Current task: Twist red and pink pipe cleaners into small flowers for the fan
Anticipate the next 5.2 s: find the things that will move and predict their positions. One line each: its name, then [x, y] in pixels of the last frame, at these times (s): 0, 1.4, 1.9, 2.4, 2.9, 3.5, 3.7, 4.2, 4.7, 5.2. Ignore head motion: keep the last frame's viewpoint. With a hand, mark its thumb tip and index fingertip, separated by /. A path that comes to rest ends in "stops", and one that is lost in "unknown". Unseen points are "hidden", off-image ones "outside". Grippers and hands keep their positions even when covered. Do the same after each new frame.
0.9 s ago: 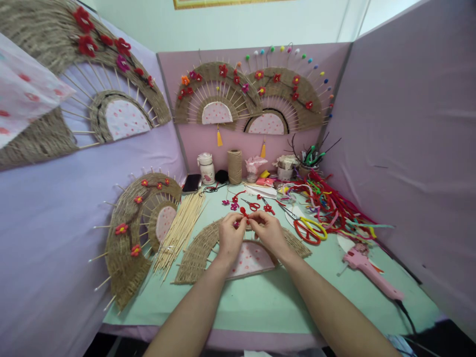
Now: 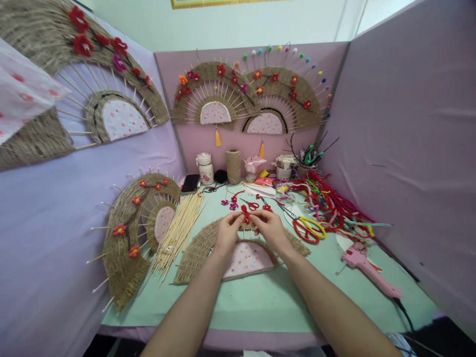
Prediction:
left hand: [246, 215]/[246, 215] [242, 220]/[242, 216] [245, 223]/[247, 222] [245, 223]/[244, 219] [244, 222]/[243, 218] [246, 221]/[248, 219] [251, 229]/[260, 227] [245, 218]/[242, 216] [248, 223]/[246, 219] [249, 225]/[248, 221]
right hand: [249, 216]/[248, 216] [250, 221]/[244, 220] [249, 220]/[249, 226] [256, 213]/[251, 220] [257, 223]/[250, 219] [251, 216]/[257, 224] [250, 220]/[255, 228] [255, 217]/[248, 213] [254, 222]/[247, 222] [251, 225]/[253, 229]

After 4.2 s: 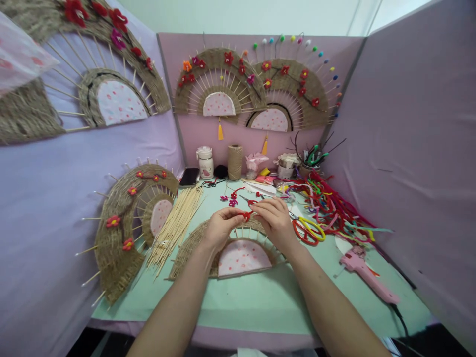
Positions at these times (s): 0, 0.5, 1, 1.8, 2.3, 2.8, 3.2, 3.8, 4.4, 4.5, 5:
left hand: [245, 216]/[242, 213] [248, 221]/[246, 217] [250, 223]/[248, 219] [249, 221]/[248, 217] [249, 223]/[254, 222] [250, 218]/[250, 212] [252, 219]/[253, 215] [242, 217]/[246, 215] [245, 220]/[250, 222] [247, 220]/[251, 221] [250, 218]/[248, 217]
right hand: [256, 215]/[249, 210] [255, 220]/[247, 220] [251, 223]/[253, 227] [252, 221]/[253, 224] [251, 224]/[256, 229] [253, 213]/[252, 213] [252, 217]/[256, 215] [246, 219]/[245, 218] [249, 218]/[251, 215] stops

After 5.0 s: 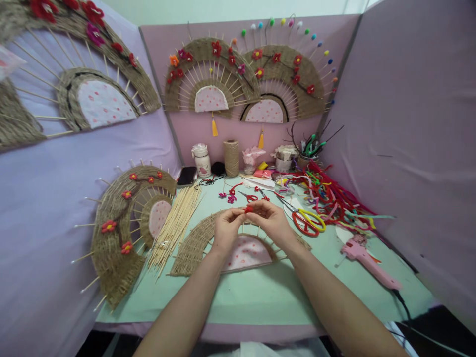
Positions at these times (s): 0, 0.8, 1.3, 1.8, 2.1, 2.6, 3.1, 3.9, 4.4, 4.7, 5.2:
left hand: [247, 214]/[246, 213] [248, 215]/[247, 213] [250, 215]/[251, 219] [250, 224]/[251, 229] [250, 228]/[250, 234] [248, 214]/[248, 218] [248, 213]/[248, 220] [249, 217]/[249, 221] [247, 214]/[245, 212] stops
right hand: [248, 214]/[249, 208] [252, 213]/[250, 209] [254, 214]/[248, 207] [255, 222]/[252, 224] [255, 226]/[253, 230] [261, 214]/[257, 203] [254, 214]/[250, 208] [257, 212]/[255, 215] [254, 211]/[252, 211] [253, 215]/[248, 214] [250, 216]/[246, 204]

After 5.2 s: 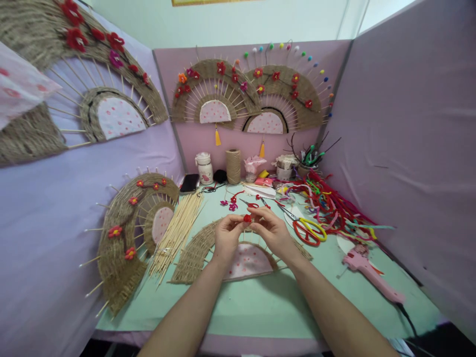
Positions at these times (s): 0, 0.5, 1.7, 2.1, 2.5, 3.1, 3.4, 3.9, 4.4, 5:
left hand: [248, 222]/[245, 221] [243, 222]/[247, 220] [251, 222]/[251, 229] [250, 226]/[253, 230] [250, 226]/[256, 226] [250, 226]/[256, 226] [247, 219]/[250, 225] [250, 219]/[250, 228] [252, 225]/[252, 233] [249, 222]/[252, 224]
right hand: [251, 223]/[248, 212] [256, 218]/[255, 219] [255, 224]/[250, 226] [256, 222]/[253, 226] [258, 220]/[258, 228] [257, 220]/[256, 227] [262, 215]/[255, 212] [257, 219]/[255, 223] [256, 223]/[255, 230] [258, 217]/[254, 217]

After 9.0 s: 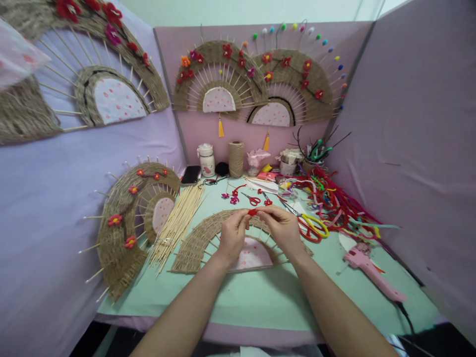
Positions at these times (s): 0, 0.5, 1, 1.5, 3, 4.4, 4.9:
left hand: [249, 216]/[255, 214] [250, 213]/[253, 222] [252, 216]/[251, 225] [252, 213]/[255, 217] [251, 216]/[249, 218] [248, 214]/[246, 211] [250, 214]/[251, 213]
right hand: [260, 212]/[256, 210] [259, 213]/[255, 207] [256, 218]/[252, 216] [257, 213]/[253, 214] [255, 214]/[252, 213] [246, 221]/[246, 222] [250, 218]/[249, 223]

